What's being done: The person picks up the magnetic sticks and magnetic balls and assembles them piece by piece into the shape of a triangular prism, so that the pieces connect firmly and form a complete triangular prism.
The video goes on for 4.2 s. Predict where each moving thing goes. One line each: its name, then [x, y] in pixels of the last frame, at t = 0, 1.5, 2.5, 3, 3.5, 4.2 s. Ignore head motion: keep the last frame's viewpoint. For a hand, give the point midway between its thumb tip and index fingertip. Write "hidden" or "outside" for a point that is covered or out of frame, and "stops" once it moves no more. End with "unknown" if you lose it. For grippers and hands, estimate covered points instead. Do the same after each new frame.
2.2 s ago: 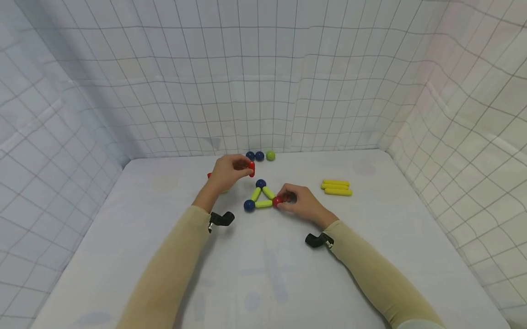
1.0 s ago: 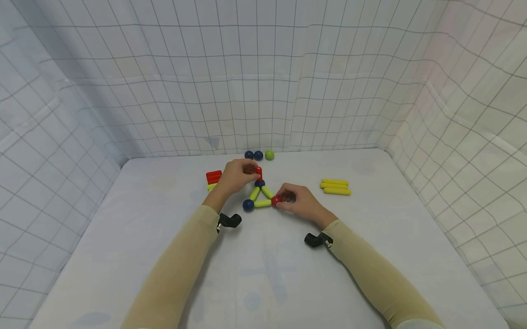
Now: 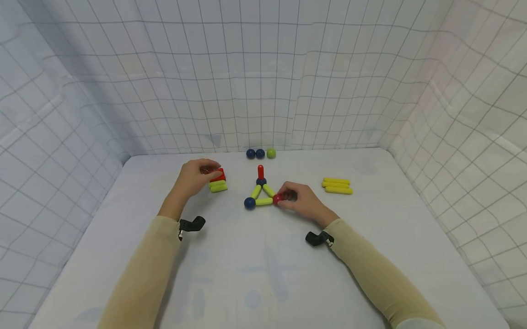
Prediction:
short lime-green magnetic stick: [219, 188] [226, 189] [258, 179] [272, 183] [276, 188] [278, 191]
left hand: [212, 170] [218, 190] [251, 179] [263, 182] [268, 188] [270, 191]

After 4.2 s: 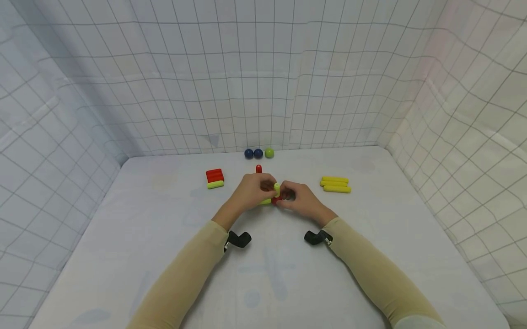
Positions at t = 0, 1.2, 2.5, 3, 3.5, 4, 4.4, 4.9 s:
short lime-green magnetic stick: [216, 185] [216, 185] [218, 187] [221, 190] [221, 191] [223, 189] [230, 181] [239, 185]
left hand: [269, 190] [227, 165] [207, 185] [210, 189] [212, 192] [216, 189] [223, 182] [231, 184]

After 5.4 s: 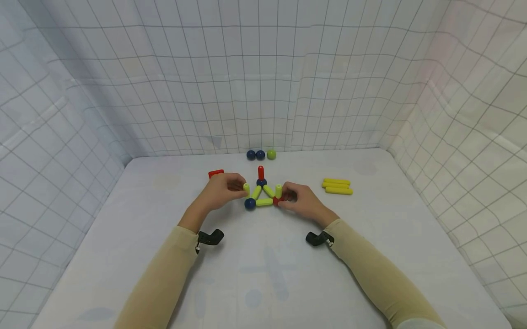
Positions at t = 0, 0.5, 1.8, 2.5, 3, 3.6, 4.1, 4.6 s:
dark blue magnetic ball: [251, 155] [251, 155] [251, 155] [251, 155] [251, 155] [252, 155] [249, 161] [249, 166]
left hand: [239, 190] [242, 193] [230, 180] [236, 153] [239, 154] [243, 155] [244, 161] [244, 167]

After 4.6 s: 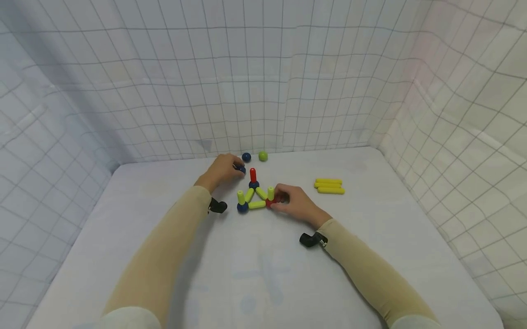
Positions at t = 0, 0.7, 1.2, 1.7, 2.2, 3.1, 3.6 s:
dark blue magnetic ball: [240, 169] [235, 165] [235, 175] [239, 184] stops
left hand: [236, 170] [229, 165] [228, 177] [232, 185] [233, 188] [235, 205] [234, 205]
right hand: [263, 203] [264, 203] [264, 203] [264, 203] [264, 203] [264, 203] [270, 181]

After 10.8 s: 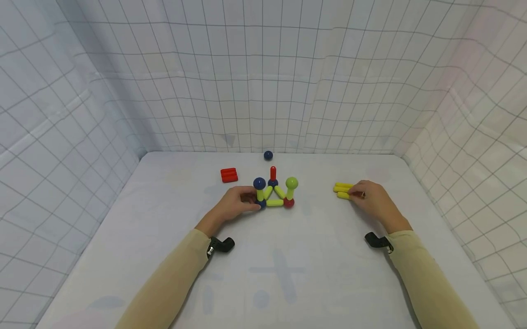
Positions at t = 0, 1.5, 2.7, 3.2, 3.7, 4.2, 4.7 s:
long yellow magnetic stick: [348, 196] [328, 168] [277, 180] [277, 189] [277, 192] stops
right hand: [341, 196] [318, 166] [266, 180] [267, 189] stops

